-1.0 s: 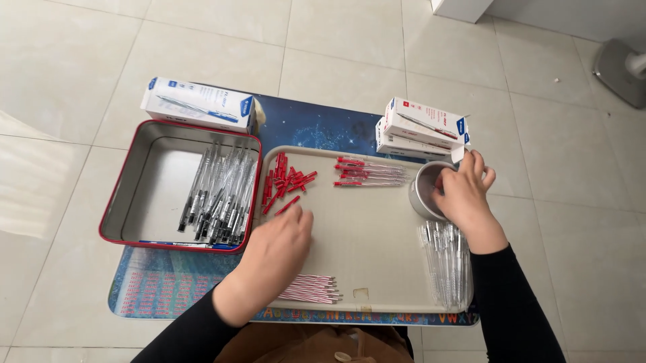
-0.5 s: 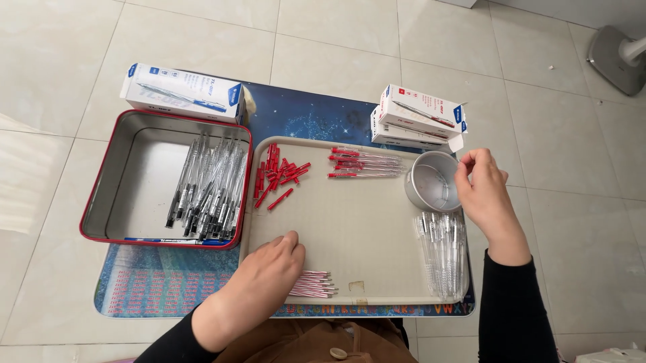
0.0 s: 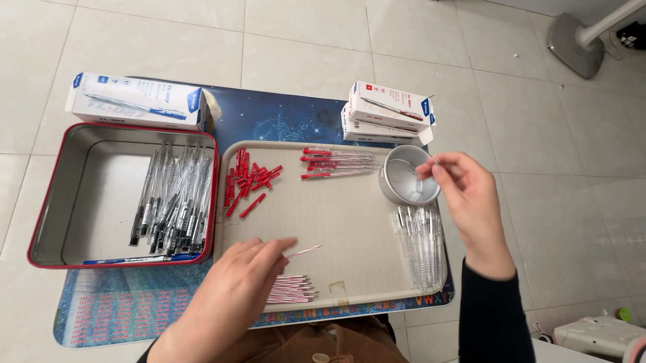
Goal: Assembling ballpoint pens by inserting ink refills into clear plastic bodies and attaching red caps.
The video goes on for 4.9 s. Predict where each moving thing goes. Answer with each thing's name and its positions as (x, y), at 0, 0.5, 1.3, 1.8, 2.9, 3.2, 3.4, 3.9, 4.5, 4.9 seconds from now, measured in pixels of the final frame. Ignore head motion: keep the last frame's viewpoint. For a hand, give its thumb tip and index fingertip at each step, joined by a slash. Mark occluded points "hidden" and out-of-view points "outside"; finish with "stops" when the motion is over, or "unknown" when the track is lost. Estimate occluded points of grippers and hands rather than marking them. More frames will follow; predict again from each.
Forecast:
red-and-white ink refill: (301, 251) (355, 275) (348, 272) (330, 265) (313, 248) (317, 255) hidden hidden hidden hidden
clear plastic pen barrel: hidden hidden hidden hidden (343, 255) (341, 258) (346, 259) (359, 261) (346, 261) (345, 265)
red pen cap: (252, 205) (252, 205) (252, 205) (252, 205) (252, 205) (252, 205) (252, 205) (258, 199) (319, 247) (327, 254)
small metal spring: (420, 182) (379, 244) (361, 264) (344, 258) hidden hidden hidden hidden hidden hidden
left hand: (282, 262)/(292, 244) (338, 294)/(344, 290) (337, 285)/(338, 283) (317, 277)/(322, 278) (290, 245)/(294, 250) (292, 259)/(301, 254) (328, 288)/(342, 266) (233, 225)/(245, 222) (302, 240)/(310, 243) (312, 244)/(318, 249)
right hand: (434, 167)/(428, 164) (382, 247)/(375, 243) (355, 272)/(353, 268) (392, 245)/(400, 244) (363, 264)/(347, 250) (358, 265)/(343, 252) (347, 273)/(335, 265) (362, 267)/(347, 258) (355, 271)/(339, 259) (352, 272)/(336, 258)

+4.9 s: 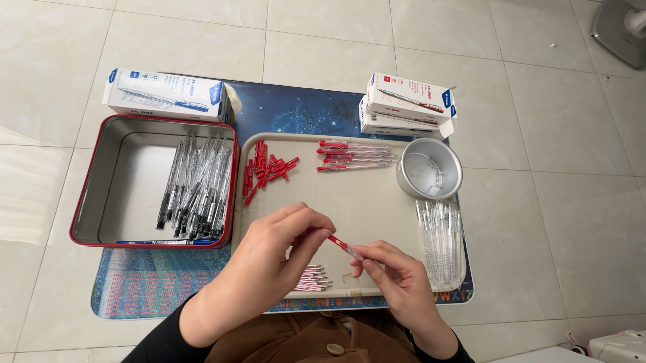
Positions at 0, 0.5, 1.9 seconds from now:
red pen cap: (338, 242) (350, 247) hidden
left hand: (323, 231)/(329, 236) (344, 248)/(343, 244) (313, 169)/(321, 169)
right hand: (364, 263)/(349, 248) (363, 262)/(348, 249) (463, 190)/(469, 181)

